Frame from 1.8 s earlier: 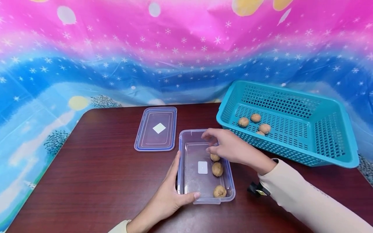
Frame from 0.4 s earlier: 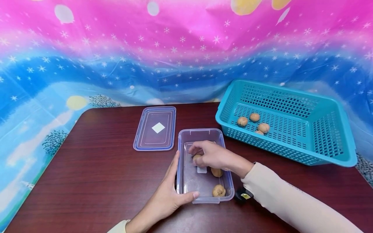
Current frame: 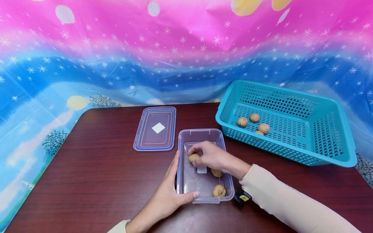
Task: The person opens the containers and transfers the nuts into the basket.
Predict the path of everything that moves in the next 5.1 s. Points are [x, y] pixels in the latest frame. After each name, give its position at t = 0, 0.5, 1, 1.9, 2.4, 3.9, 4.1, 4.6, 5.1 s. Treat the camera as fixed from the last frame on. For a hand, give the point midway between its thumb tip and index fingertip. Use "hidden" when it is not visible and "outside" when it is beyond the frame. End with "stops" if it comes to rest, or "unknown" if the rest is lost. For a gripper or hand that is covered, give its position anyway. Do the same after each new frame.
tan walnut: [194, 158] [193, 157] [194, 156] [260, 122] [275, 131] [277, 137] stops
right hand: [192, 161] [193, 158] [192, 155] [259, 120] [277, 129] [284, 131] [281, 123] [247, 131] [219, 149]

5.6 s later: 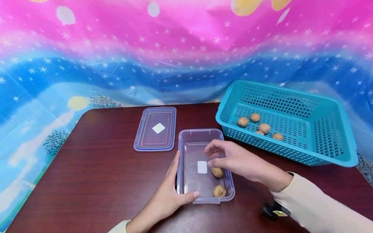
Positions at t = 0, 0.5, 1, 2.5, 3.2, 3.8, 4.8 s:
tan walnut: [217, 172] [215, 174] [207, 175] [192, 169] [194, 167] [228, 140] [287, 124]
right hand: [207, 159] [199, 163] [197, 169] [191, 173] [195, 168] [229, 138] [289, 122]

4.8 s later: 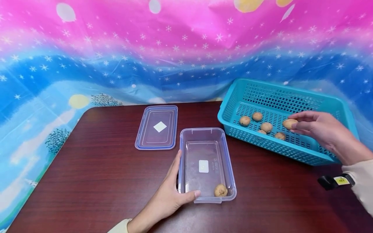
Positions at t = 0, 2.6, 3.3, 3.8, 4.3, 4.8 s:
tan walnut: [290, 124] [290, 135] stops

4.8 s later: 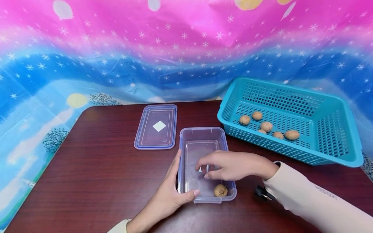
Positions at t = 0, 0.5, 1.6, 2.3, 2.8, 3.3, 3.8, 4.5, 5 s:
tan walnut: [220, 190] [220, 190] [213, 192] [201, 192] [200, 190] [197, 188] [200, 174] [238, 135] [270, 119]
right hand: [203, 176] [202, 179] [196, 181] [193, 187] [195, 190] [196, 190] [201, 176] [240, 133] [273, 117]

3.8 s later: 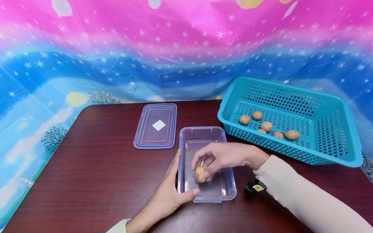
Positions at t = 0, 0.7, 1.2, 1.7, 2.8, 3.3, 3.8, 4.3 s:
tan walnut: [200, 174] [239, 135] [270, 119] [286, 123] [286, 126] [284, 127] [282, 129] [283, 126]
right hand: [201, 175] [241, 133] [273, 116] [288, 121] [289, 122] [287, 124] stops

